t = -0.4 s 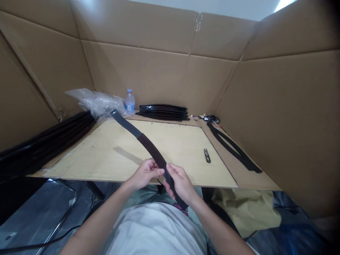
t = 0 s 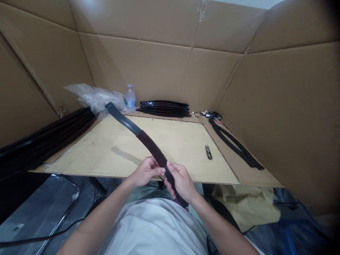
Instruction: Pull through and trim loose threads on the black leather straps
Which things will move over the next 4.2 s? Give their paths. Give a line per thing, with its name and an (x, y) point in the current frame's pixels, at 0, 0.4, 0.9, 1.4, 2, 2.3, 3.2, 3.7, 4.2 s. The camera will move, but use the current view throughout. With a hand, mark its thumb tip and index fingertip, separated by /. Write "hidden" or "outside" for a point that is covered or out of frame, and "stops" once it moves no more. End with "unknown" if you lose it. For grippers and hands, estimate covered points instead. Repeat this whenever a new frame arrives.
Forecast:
black strap with dark brown wrapped middle: (156, 152) (153, 151) (154, 149) (164, 149) (166, 147) (164, 151) (159, 146) (161, 148) (162, 149)
left hand: (165, 170)/(167, 168) (164, 173)/(166, 170) (166, 176)/(168, 172) (173, 172)/(166, 172) (171, 164)/(163, 169) (172, 172)/(165, 166) (168, 167)/(159, 166) (168, 163)/(159, 167) (171, 173)/(162, 171)
right hand: (170, 163)/(166, 175) (171, 164)/(166, 179) (173, 165)/(167, 178) (177, 164)/(167, 177) (176, 162)/(169, 173) (171, 167)/(171, 172) (164, 174)/(163, 167) (174, 167)/(174, 170) (166, 178)/(175, 176)

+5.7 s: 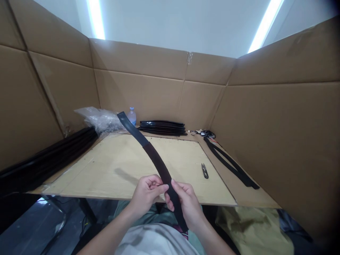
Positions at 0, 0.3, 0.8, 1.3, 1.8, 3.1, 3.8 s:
left hand: (168, 185)/(162, 190) (168, 185)/(161, 191) (167, 189)/(162, 192) (169, 189)/(160, 193) (169, 196)/(160, 189) (169, 192)/(169, 191) (171, 187)/(170, 192)
right hand: (173, 180)/(168, 195) (175, 179)/(168, 196) (172, 182)/(165, 196) (177, 182)/(170, 196) (170, 190)/(165, 194) (164, 198)/(165, 186) (174, 183)/(167, 203)

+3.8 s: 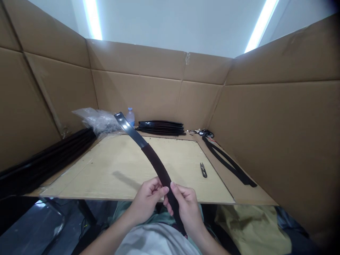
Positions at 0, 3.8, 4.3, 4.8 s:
black strap with dark brown wrapped middle: (160, 169) (153, 169) stops
left hand: (169, 187)/(169, 192) (158, 182)/(159, 168) stops

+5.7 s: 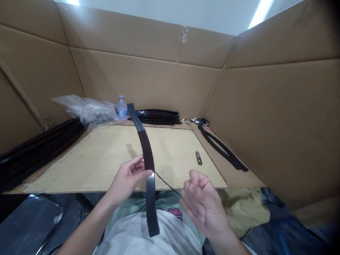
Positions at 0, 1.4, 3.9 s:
black strap with dark brown wrapped middle: (149, 161) (141, 162) (151, 168)
plain black curved strap: (219, 150) (183, 159) (149, 164)
thin black cord: (170, 186) (167, 193) (171, 175)
left hand: (154, 171)/(154, 157) (145, 169)/(146, 157) (154, 175)/(153, 171)
right hand: (186, 181)/(191, 193) (182, 172)/(181, 173) (156, 211)/(147, 220)

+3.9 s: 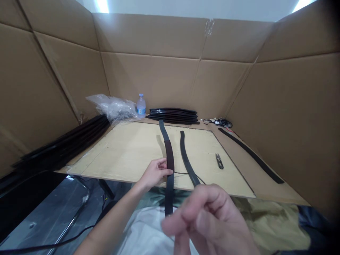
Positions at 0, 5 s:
right hand: (197, 206)/(189, 214) (216, 184)/(207, 173)

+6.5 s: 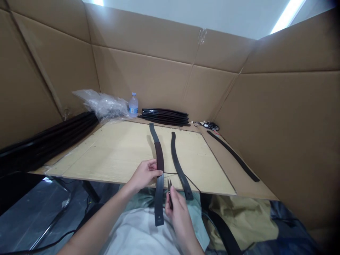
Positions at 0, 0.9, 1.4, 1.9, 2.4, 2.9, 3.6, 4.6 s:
black strap with dark brown wrapped middle: (160, 166) (160, 167) (160, 167) (160, 166) (160, 166) (160, 166) (154, 162) (154, 162)
small black thread snips: (170, 192) (165, 187) (165, 187) (165, 182) (165, 181) (165, 180) (179, 183) (216, 174)
thin black cord: (183, 175) (182, 176) (181, 176) (182, 176) (182, 176) (181, 177) (174, 174) (174, 174)
left hand: (164, 173)/(163, 170) (163, 173)/(164, 169) (163, 172)/(164, 169) (163, 173)/(161, 170) (163, 172)/(161, 169) (163, 172)/(162, 170) (158, 164)/(158, 161) (157, 163)/(156, 160)
right hand: (172, 187)/(168, 202) (165, 180)/(162, 191) (164, 179)/(160, 185) (165, 179)/(163, 189) (166, 178)/(164, 188) (166, 177)/(163, 186) (182, 175)/(181, 190) (206, 202)/(216, 196)

